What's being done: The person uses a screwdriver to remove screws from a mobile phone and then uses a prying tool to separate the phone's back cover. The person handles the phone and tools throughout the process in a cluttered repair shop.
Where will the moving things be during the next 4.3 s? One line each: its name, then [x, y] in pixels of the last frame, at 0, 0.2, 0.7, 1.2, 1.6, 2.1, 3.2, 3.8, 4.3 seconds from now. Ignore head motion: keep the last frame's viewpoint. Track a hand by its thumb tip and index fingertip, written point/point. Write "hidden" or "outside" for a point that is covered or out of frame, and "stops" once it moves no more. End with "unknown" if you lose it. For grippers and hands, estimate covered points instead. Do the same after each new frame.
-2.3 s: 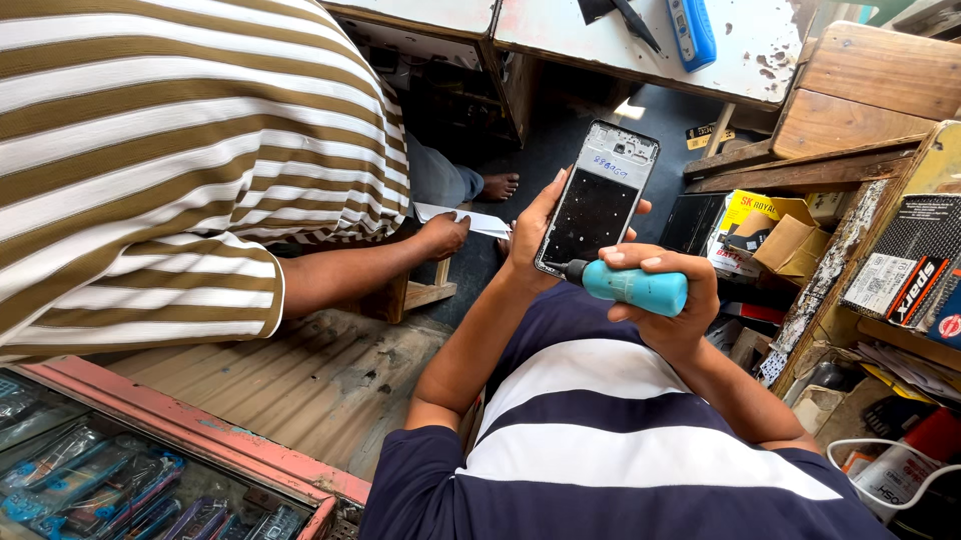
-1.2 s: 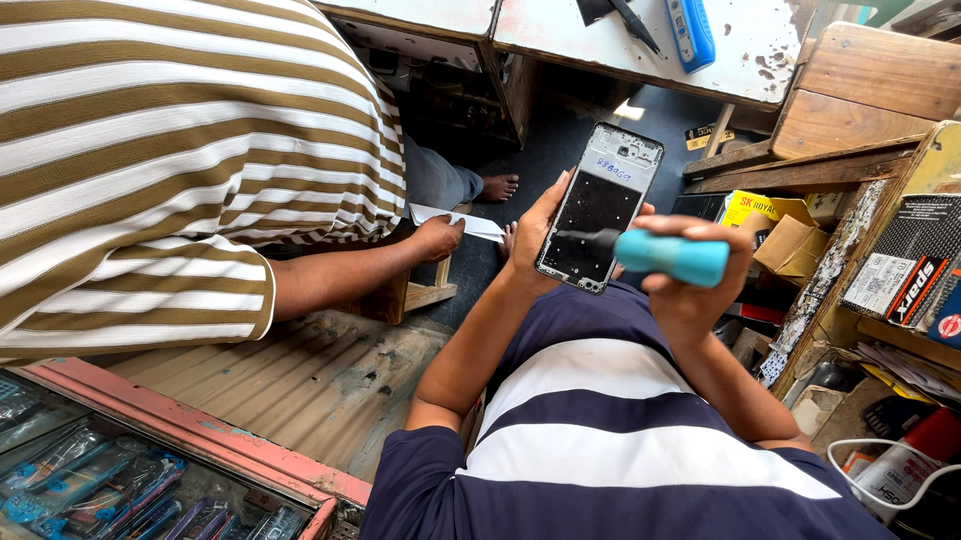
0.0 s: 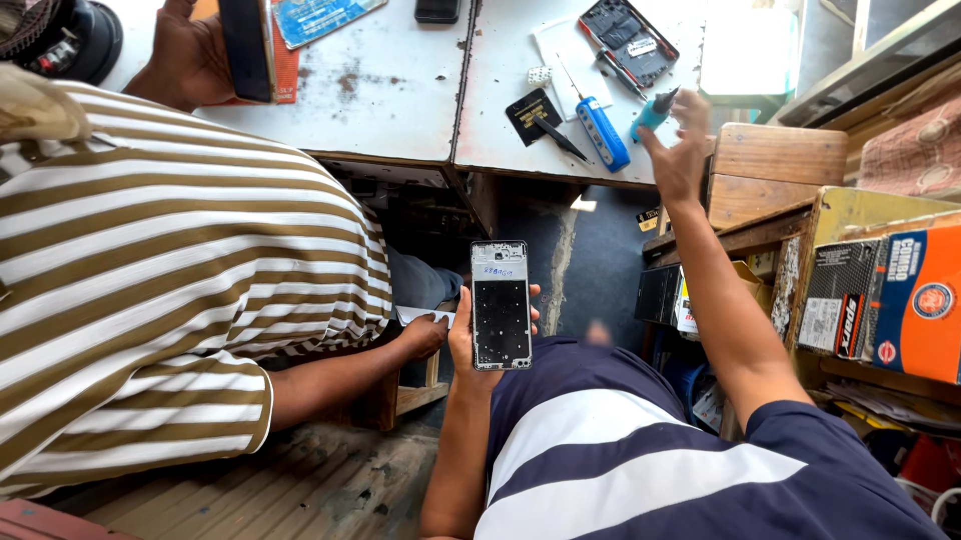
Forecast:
opened phone with handwritten label: [500, 305] [494, 303] [481, 296] [483, 292] [501, 299] [507, 299] [503, 296] [557, 301] [595, 309]
black tweezers: [563, 139] [563, 139] [528, 159] [556, 345] [577, 368] [573, 364] [686, 349] hidden hidden
folded white paper: [423, 316] [423, 316] [423, 316] [423, 316] [423, 316] [423, 316] [423, 316] [745, 334] [956, 457]
left hand: [461, 288]/[513, 271] [449, 292]/[503, 268] [435, 298]/[490, 265] [440, 313]/[500, 270] [466, 329]/[509, 268] [471, 327]/[520, 271] [461, 301]/[533, 274] [518, 294]/[589, 291] [559, 295]/[625, 304]
right hand: [638, 133]/[678, 97] [622, 151]/[631, 138] [577, 154]/[569, 141] [587, 344]/[586, 329] [568, 376]/[571, 357] [569, 373]/[571, 357] [666, 355]/[663, 349] [701, 358]/[698, 362] [868, 460]/[916, 488]

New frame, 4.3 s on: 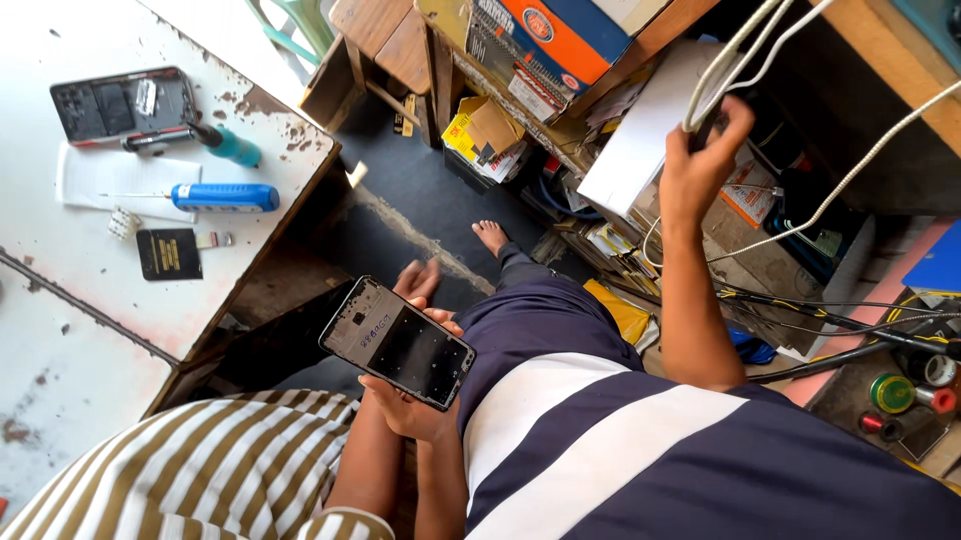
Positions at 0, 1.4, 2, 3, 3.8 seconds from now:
opened phone with handwritten label: [398, 342] [405, 323] [411, 324] [397, 350] [403, 359]
black tweezers: hidden hidden hidden [460, 366] [386, 242]
left hand: [359, 381]/[414, 302] [365, 356]/[414, 291] [370, 349]/[417, 286] [359, 367]/[384, 319] [371, 376]/[392, 329]
right hand: [678, 128]/[717, 105] [710, 49]/[725, 37] [726, 59]/[713, 66] [472, 378]/[452, 379] [381, 256]/[365, 247]

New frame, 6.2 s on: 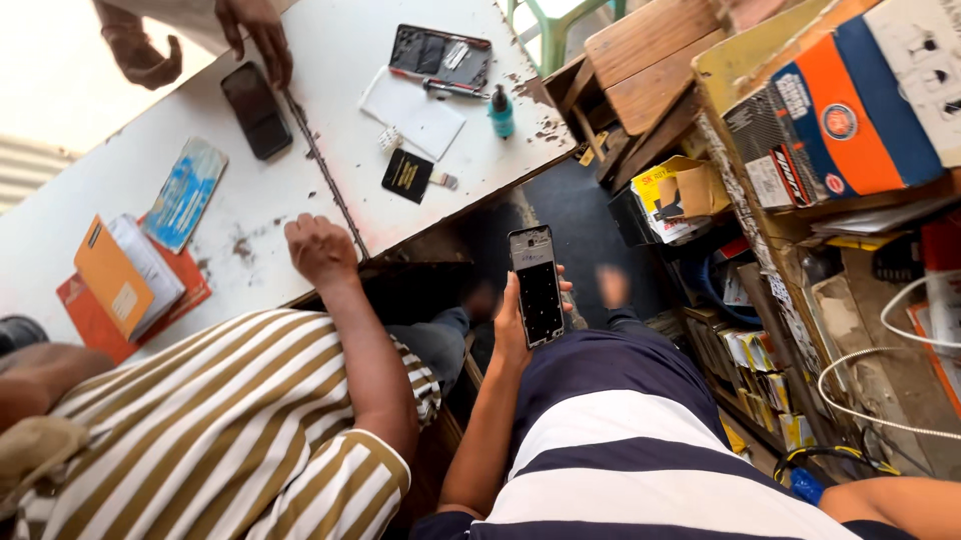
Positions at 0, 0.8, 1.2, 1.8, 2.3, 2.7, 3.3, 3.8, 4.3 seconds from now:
opened phone with handwritten label: [536, 285] [449, 337] [445, 338] [465, 390] [469, 500] [441, 500] outside outside outside
black card with gold text: [407, 175] [342, 173] [349, 168] [373, 293] [427, 467] outside outside outside outside
small metal pry tool: [444, 181] hidden hidden hidden hidden hidden hidden outside hidden
left hand: [507, 273]/[549, 261] [414, 347]/[444, 310] [416, 347]/[445, 312] [447, 420]/[447, 373] [469, 528]/[445, 492] [453, 529]/[429, 479] outside outside outside

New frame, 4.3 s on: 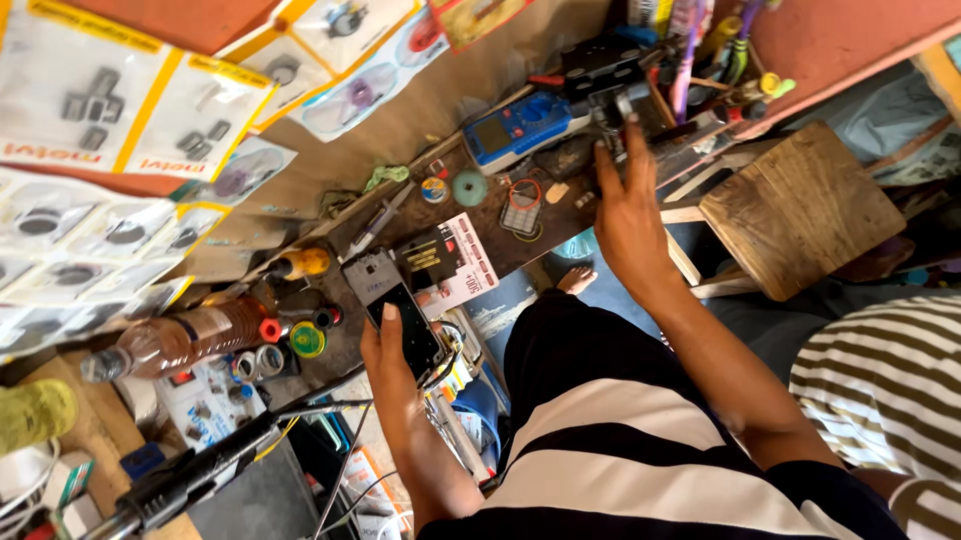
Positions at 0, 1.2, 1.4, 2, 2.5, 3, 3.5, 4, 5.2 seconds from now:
opened phone with handwritten label: [393, 312] [780, 470] [868, 523] outside outside outside outside outside outside
left hand: [386, 308]/[400, 288] [771, 502]/[781, 463] outside/[857, 516] outside outside outside outside outside outside
right hand: [612, 204]/[593, 149] [791, 492]/[809, 473] outside outside outside outside outside outside outside

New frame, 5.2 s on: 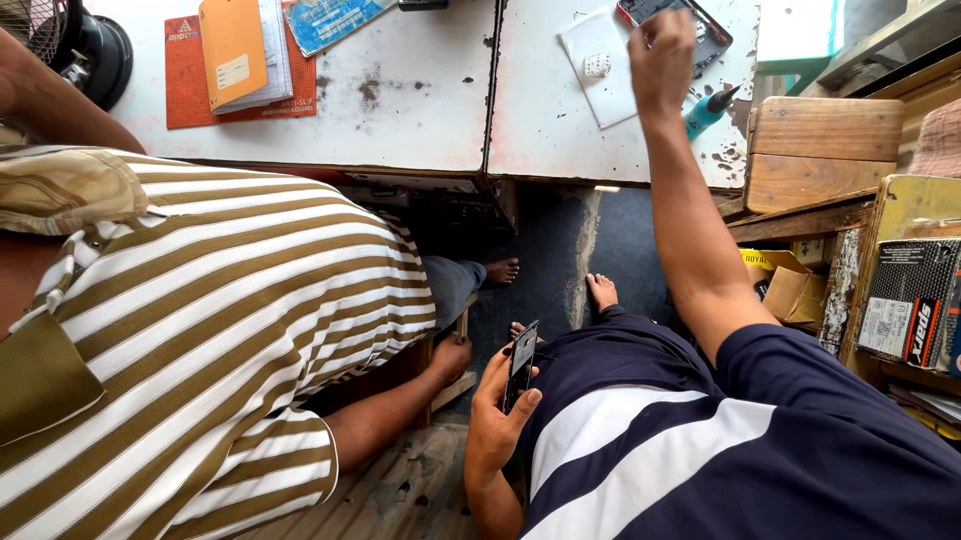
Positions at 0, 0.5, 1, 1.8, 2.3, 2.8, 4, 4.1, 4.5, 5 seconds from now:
opened phone with handwritten label: [520, 364] [522, 363] [523, 360] [567, 354] [606, 383] [602, 392] [633, 386] [635, 387] [644, 381] [673, 382]
thin white plastic sleeve: [599, 67] [599, 67] [599, 67] [599, 67] [599, 67] [628, 90] [781, 415] [786, 421] [797, 416] hidden
left hand: [541, 389]/[532, 353] [541, 388]/[532, 352] [541, 387]/[535, 353] [578, 386]/[577, 366] [621, 419]/[616, 392] [623, 424]/[616, 386] [639, 419]/[636, 401] [640, 419]/[637, 401] [648, 416]/[647, 395] [679, 413]/[672, 389]
right hand: [637, 34]/[640, 38] [580, 118]/[580, 111] [575, 112]/[578, 108] [747, 329]/[751, 330] [685, 252]/[683, 239] [603, 173]/[641, 118] [826, 429]/[822, 424] [835, 439]/[829, 434] [834, 437]/[837, 427] [909, 471]/[923, 477]

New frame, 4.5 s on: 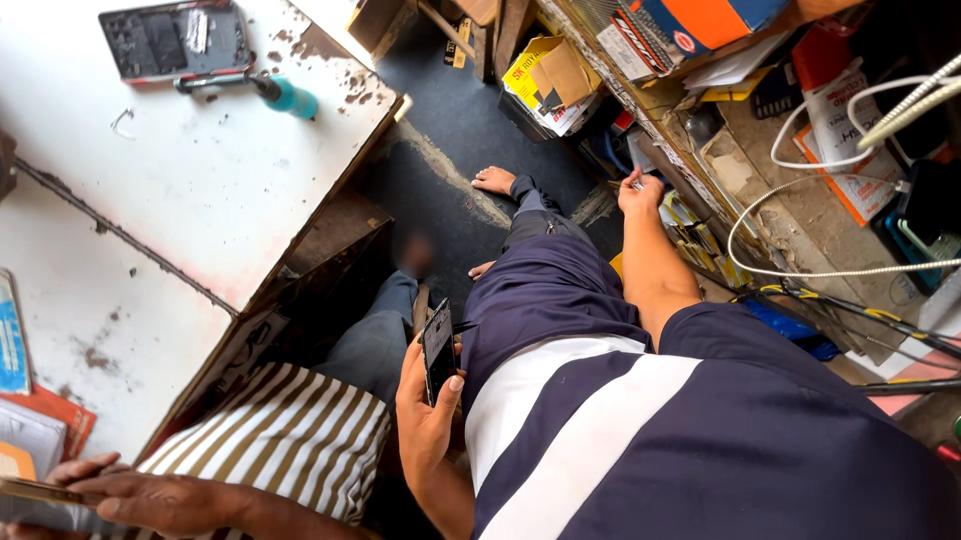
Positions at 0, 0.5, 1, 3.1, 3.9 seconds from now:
opened phone with handwritten label: [437, 351] [446, 332] [442, 341] [446, 342] [436, 356]
slim precision screwdriver: [213, 81] [213, 81] [213, 81] [213, 81] [252, 117]
left hand: [461, 372]/[458, 350] [466, 351]/[463, 326] [467, 361]/[463, 339] [465, 351]/[470, 336] [447, 352]/[455, 336]
right hand: [653, 153]/[648, 142] [674, 143]/[684, 137] [838, 38]/[842, 7] unknown

